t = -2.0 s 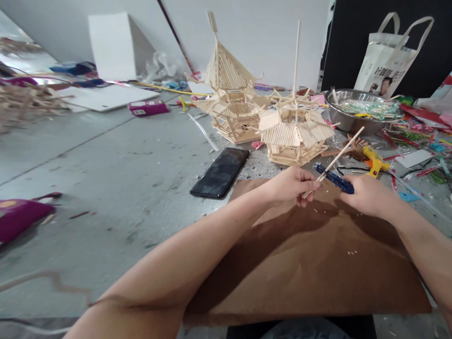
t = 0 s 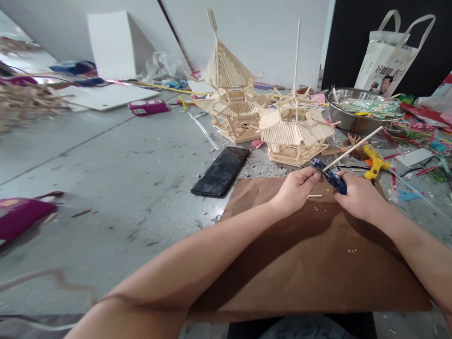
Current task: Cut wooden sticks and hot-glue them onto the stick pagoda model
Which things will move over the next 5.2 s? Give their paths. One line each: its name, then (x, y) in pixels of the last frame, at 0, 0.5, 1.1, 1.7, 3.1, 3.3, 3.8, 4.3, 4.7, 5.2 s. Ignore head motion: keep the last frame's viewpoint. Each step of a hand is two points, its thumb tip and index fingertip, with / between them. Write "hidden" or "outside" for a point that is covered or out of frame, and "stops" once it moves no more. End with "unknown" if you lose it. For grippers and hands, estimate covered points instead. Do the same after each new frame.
blue cutting pliers: (336, 182) (336, 183) (334, 182) (335, 182) (340, 199) (342, 196) (343, 191) (346, 189) (408, 162) (413, 166)
long wooden stick: (347, 153) (348, 153) (346, 152) (350, 150) (335, 170) (337, 168) (342, 160) (345, 153) (343, 150) (343, 168)
left hand: (321, 174)/(322, 184) (323, 174)/(320, 186) (321, 174)/(320, 183) (325, 172)/(320, 183) (318, 182)/(316, 193) (319, 177)/(316, 189) (313, 176)/(312, 178) (318, 169)/(314, 183) (319, 170)/(319, 180) (316, 178)/(312, 188)
right hand: (335, 192)/(334, 183) (334, 192)/(335, 186) (333, 192)/(333, 181) (333, 191)/(333, 181) (330, 205)/(334, 208) (334, 204)/(335, 207) (337, 199)/(337, 199) (343, 198)/(339, 195) (384, 156)/(389, 153) (400, 159)/(421, 165)

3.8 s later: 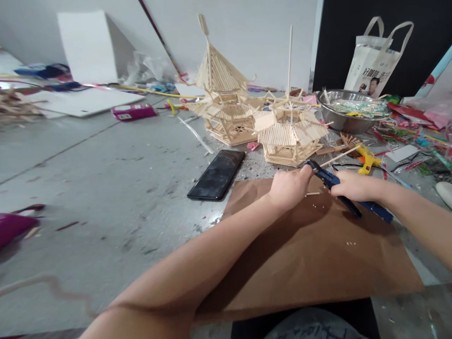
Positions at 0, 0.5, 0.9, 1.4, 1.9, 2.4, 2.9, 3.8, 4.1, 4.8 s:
blue cutting pliers: (338, 186) (341, 185) (396, 157) (402, 161) stops
long wooden stick: (336, 158) (338, 151) (337, 148) (338, 165) (332, 161) (334, 173) (335, 177) (332, 193) stops
cut wooden stick piece: hidden hidden hidden hidden hidden hidden hidden (306, 139) (287, 106) (268, 96)
left hand: (310, 175)/(308, 177) (314, 167)/(311, 180) (315, 168)/(316, 178) (313, 176)/(309, 186) (310, 174)/(305, 183) (310, 178)/(306, 186) (313, 178)/(305, 190) (300, 146)/(303, 142) (272, 108)/(274, 115) (263, 99)/(266, 105)
right hand: (333, 194)/(334, 194) (339, 193)/(336, 191) (374, 152)/(379, 150) (389, 155)/(409, 160) (314, 172)/(314, 169) (316, 175)/(321, 177) (318, 177)/(321, 181) (308, 137)/(309, 142) (299, 100)/(305, 110) (311, 118)/(313, 127)

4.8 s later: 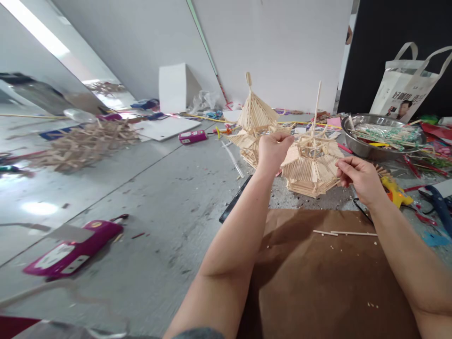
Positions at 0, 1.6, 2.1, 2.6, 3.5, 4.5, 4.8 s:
yellow hot glue gun: (394, 192) (394, 192) (396, 191) (403, 181) (363, 125) (342, 132) (342, 132)
cut wooden stick piece: (297, 136) (298, 139) (296, 137) (296, 137) (285, 132) (289, 134) (288, 134)
left hand: (292, 138)/(294, 143) (292, 139)/(292, 145) (292, 140)/(291, 146) (291, 138)/(291, 148) (279, 132)/(280, 141) stops
right hand: (336, 162)/(338, 167) (395, 181)/(402, 190) (393, 196)/(400, 206) (405, 182)/(403, 189) (354, 138)/(356, 136) (334, 143)/(338, 145) (332, 143)/(338, 146)

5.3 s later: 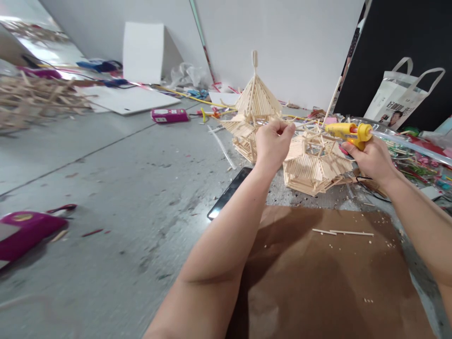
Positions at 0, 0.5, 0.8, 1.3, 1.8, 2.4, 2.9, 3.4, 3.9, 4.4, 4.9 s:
yellow hot glue gun: (352, 133) (353, 134) (353, 133) (353, 133) (351, 134) (360, 132) (358, 133) (340, 132) stops
left hand: (291, 127)/(290, 137) (291, 126)/(289, 137) (291, 126)/(289, 137) (293, 127)/(291, 138) (294, 129)/(291, 140) (299, 133)/(297, 141) (297, 131)/(296, 139) (289, 126)/(288, 135) stops
right hand: (342, 143)/(345, 147) (342, 144)/(345, 147) (342, 143)/(345, 148) (343, 143)/(345, 147) (341, 144)/(344, 145) (350, 140)/(352, 148) (348, 142)/(349, 151) (331, 142)/(331, 139) (329, 144)/(333, 145) (329, 143)/(333, 144) (330, 143)/(332, 142)

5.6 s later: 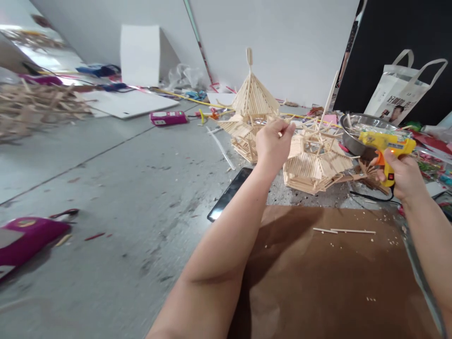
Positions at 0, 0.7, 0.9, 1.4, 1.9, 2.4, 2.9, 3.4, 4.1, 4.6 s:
yellow hot glue gun: (388, 147) (387, 159) (387, 160) (382, 181) (378, 182) (380, 183) (380, 183) hidden hidden hidden
cut wooden stick piece: (299, 124) (303, 131) (303, 131) (302, 130) (302, 129) (305, 128) stops
right hand: (383, 150)/(379, 157) (383, 162)/(378, 168) (383, 163)/(378, 169) (381, 177)/(376, 182) (383, 174)/(395, 185) (361, 128)/(355, 134) (334, 120)/(326, 121) (327, 120)/(319, 124) stops

